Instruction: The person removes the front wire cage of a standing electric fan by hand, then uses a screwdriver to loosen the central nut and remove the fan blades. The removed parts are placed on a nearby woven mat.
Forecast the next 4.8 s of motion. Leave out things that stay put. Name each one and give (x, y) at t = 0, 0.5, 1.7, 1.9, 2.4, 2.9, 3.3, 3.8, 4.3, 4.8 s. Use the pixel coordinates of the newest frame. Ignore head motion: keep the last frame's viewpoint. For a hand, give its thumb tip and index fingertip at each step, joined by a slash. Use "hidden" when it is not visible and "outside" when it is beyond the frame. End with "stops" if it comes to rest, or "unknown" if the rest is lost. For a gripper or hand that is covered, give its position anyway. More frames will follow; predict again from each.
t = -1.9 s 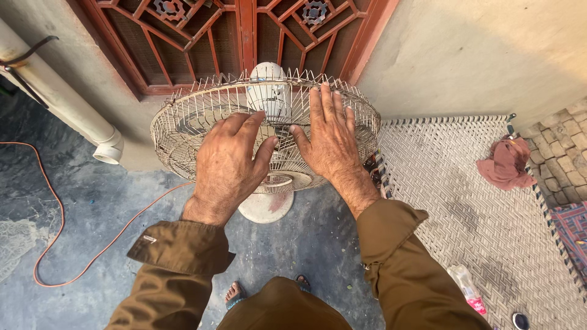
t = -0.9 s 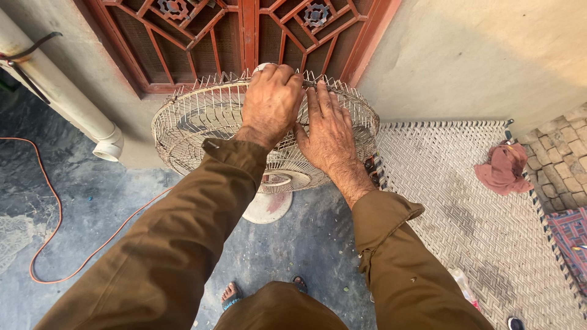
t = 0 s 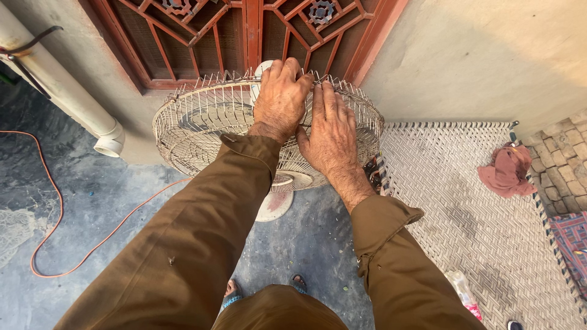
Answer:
left hand: (300, 92)/(308, 78) (304, 89)/(307, 77) (298, 90)/(302, 81) (300, 91)/(303, 83) (310, 89)/(302, 82) (303, 94)/(304, 89) (316, 89)/(310, 77) (306, 91)/(308, 75) (306, 81)/(301, 71) (297, 84)/(298, 72)
right hand: (301, 131)/(321, 87) (301, 132)/(320, 86) (306, 130)/(318, 85) (307, 132)/(321, 86) (308, 128)/(323, 83) (329, 88)/(327, 90) (329, 84)/(329, 85) (330, 83)/(329, 90) (324, 87)/(326, 85) (324, 90)/(327, 85)

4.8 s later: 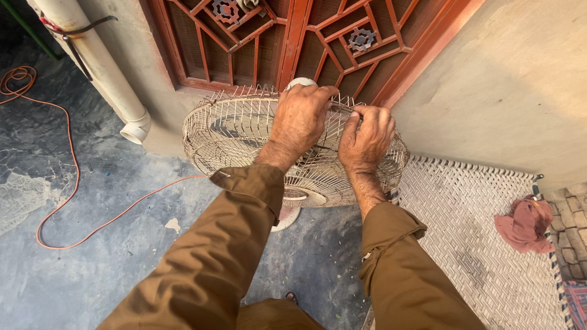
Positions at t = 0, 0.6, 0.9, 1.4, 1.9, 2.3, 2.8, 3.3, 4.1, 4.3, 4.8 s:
front wire fan cage: (294, 159) (293, 160) (289, 161) (288, 163) stops
left hand: (330, 104)/(333, 93) (306, 125)/(293, 92) (299, 125)/(292, 94) (216, 120)/(210, 107) (219, 115)/(222, 105) (218, 120)/(227, 101) (212, 109)/(217, 101) (206, 105)/(211, 99) (219, 127)/(200, 97) stops
right hand: (355, 113)/(359, 109) (354, 115)/(360, 109) (298, 123)/(301, 103) (241, 127)/(249, 100) (235, 128)/(239, 98) (238, 127)/(242, 99) (237, 127)/(241, 99) (236, 128)/(240, 100) (236, 127)/(239, 102) (230, 127)/(236, 100) (214, 147)/(215, 111)

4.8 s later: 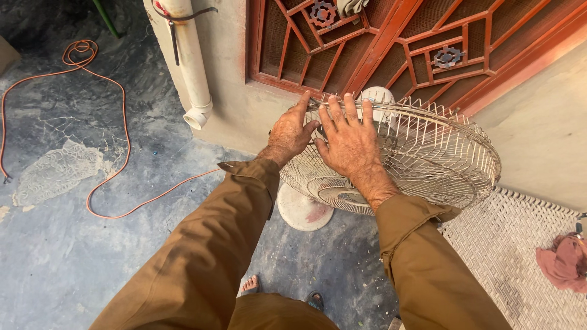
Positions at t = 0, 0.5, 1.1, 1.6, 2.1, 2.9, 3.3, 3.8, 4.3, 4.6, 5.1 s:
left hand: (317, 125)/(306, 92) (310, 152)/(297, 121) (282, 148)/(279, 132) (260, 137)/(256, 130) (268, 131)/(264, 122) (268, 133)/(269, 129) (267, 131)/(267, 129) (267, 133)/(268, 127) (261, 132)/(263, 130) (261, 132)/(263, 129) (259, 135)/(258, 135)
right hand: (315, 141)/(324, 107) (310, 143)/(308, 113) (298, 151)/(289, 125) (283, 155)/(275, 129) (275, 153)/(269, 126) (277, 154)/(271, 129) stops

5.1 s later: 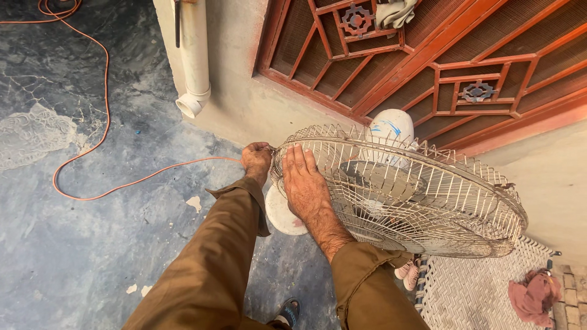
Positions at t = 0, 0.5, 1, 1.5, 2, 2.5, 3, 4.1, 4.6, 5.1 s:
front wire fan cage: (394, 200) (396, 202) (402, 205) (406, 214) (429, 222) (440, 224) (440, 229) (403, 208) stops
left hand: (268, 147)/(267, 147) (271, 151)/(270, 142) (283, 159)/(290, 145) (325, 177)/(323, 151) (382, 200)/(410, 179) (447, 227)/(485, 207) (486, 247)/(529, 238) (523, 238)/(528, 220) stops
right hand: (292, 183)/(287, 155) (291, 183)/(287, 155) (298, 189)/(294, 159) (329, 209)/(329, 175) (392, 221)/(409, 187) (432, 241)/(460, 210) (458, 254)/(490, 230) (510, 232)/(490, 236) (498, 220)/(496, 234) (503, 227)/(497, 234)

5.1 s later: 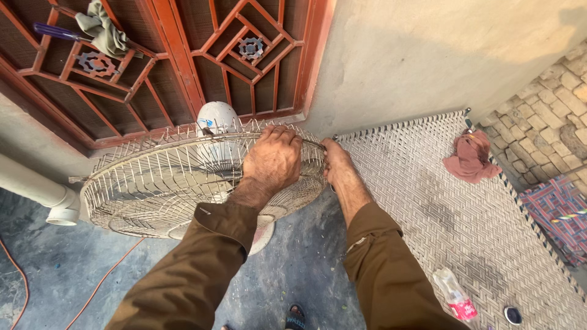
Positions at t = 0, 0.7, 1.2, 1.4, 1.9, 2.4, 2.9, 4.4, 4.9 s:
front wire fan cage: (205, 190) (204, 188) (202, 191) (202, 191) (204, 197) (208, 198) (207, 203) (199, 213) (188, 223)
left hand: (295, 151)/(294, 138) (299, 151)/(295, 133) (294, 154)/(292, 134) (296, 155)/(298, 133) (302, 166)/(299, 144) (297, 186)/(294, 157) (268, 193)/(261, 147) (227, 208)/(220, 165) (192, 206)/(177, 173)
right hand: (326, 143)/(324, 152) (322, 138)/(322, 143) (333, 141)/(326, 152) (330, 148)/(325, 154) (333, 155)/(328, 156) (336, 159)/(326, 160) (334, 158)/(324, 158) (296, 169)/(303, 160) (207, 172)/(224, 171)

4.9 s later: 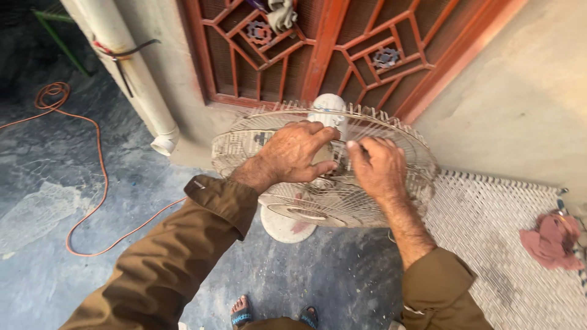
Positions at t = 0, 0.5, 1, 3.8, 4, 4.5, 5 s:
front wire fan cage: (319, 182) (307, 188) (294, 187) (342, 203) (317, 191) (324, 209) (381, 221)
left hand: (335, 168)/(334, 136) (295, 141)/(293, 140) (221, 146)/(219, 136) (240, 198)/(245, 197) (233, 196)/(242, 196) (228, 186)/(231, 186) (327, 170)/(323, 143)
right hand: (350, 145)/(359, 150) (298, 149)/(312, 144) (303, 136)/(315, 125) unknown

